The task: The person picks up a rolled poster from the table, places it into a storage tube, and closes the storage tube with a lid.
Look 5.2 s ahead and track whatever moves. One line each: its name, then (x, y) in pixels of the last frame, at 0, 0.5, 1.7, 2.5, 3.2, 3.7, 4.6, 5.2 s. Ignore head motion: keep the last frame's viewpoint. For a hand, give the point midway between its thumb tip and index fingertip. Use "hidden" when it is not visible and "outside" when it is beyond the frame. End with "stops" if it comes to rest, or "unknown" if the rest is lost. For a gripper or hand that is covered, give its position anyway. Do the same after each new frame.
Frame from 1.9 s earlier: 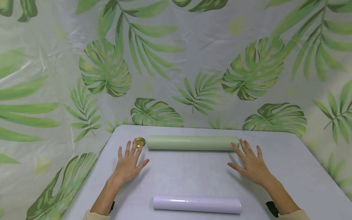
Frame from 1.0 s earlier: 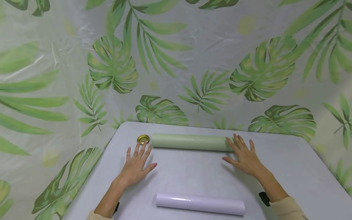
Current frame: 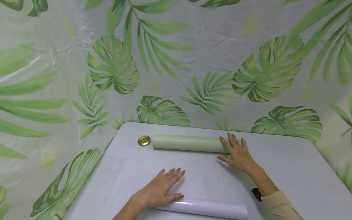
rolled lavender poster: (202, 208) (202, 208) (202, 203) (178, 171) (152, 161) (147, 156) (150, 157) (158, 158)
light green storage tube: (199, 144) (199, 144) (199, 141) (213, 142) (244, 152) (250, 154) (241, 155) (235, 158)
left hand: (187, 181) (195, 198) (192, 197) (171, 172) (146, 162) (140, 159) (144, 159) (149, 158)
right hand: (221, 146) (215, 145) (214, 142) (228, 143) (260, 155) (266, 158) (258, 158) (253, 160)

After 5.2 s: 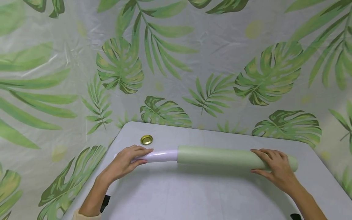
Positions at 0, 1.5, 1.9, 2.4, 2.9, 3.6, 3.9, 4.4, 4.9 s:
rolled lavender poster: (161, 156) (157, 161) (158, 162) (158, 163) (153, 163) (150, 157) stops
light green storage tube: (235, 158) (222, 166) (220, 166) (219, 166) (219, 165) (223, 163) (224, 163) (223, 163) (221, 164)
left hand: (152, 156) (159, 160) (160, 161) (162, 161) (159, 156) (139, 152) (141, 153) (142, 152) (144, 153)
right hand: (253, 160) (239, 166) (238, 167) (238, 166) (238, 165) (242, 164) (243, 165) (241, 165) (239, 166)

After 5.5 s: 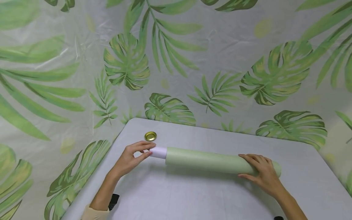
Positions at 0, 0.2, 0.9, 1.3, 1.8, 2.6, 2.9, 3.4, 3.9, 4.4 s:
light green storage tube: (222, 163) (221, 162) (217, 161) (215, 160) (214, 160) (221, 159) (223, 159) stops
left hand: (156, 149) (157, 150) (162, 149) (162, 147) (163, 147) (149, 141) (148, 136) (152, 135) stops
right hand: (240, 164) (240, 164) (236, 162) (234, 163) (234, 162) (239, 161) (241, 161) stops

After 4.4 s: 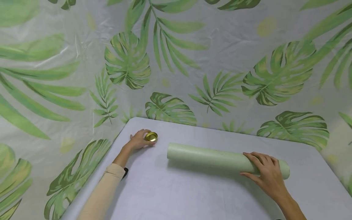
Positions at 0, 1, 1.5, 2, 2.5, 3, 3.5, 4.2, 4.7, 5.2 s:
light green storage tube: (225, 160) (224, 156) (222, 156) (221, 155) (220, 155) (219, 156) (218, 156) stops
round gold lid: (151, 136) (156, 133) (160, 138) (161, 139) (161, 138) (161, 140) (160, 140) (161, 138) (159, 140) (159, 142)
left hand: (155, 136) (161, 134) (165, 138) (167, 138) (167, 137) (167, 139) (166, 138) (166, 136) (165, 137) (166, 139)
right hand: (244, 163) (242, 161) (242, 162) (242, 161) (239, 162) (238, 161) (236, 161) (236, 158) (233, 157) (232, 157)

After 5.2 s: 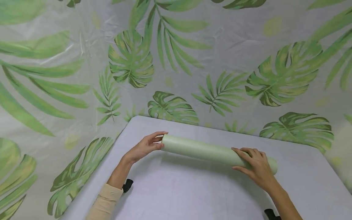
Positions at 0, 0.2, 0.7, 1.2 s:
light green storage tube: (218, 154) (215, 154) (214, 156) (210, 158)
round gold lid: (162, 141) (160, 142) (161, 144) (158, 148)
left hand: (168, 138) (168, 141) (170, 143) (168, 147)
right hand: (234, 157) (231, 157) (230, 159) (225, 159)

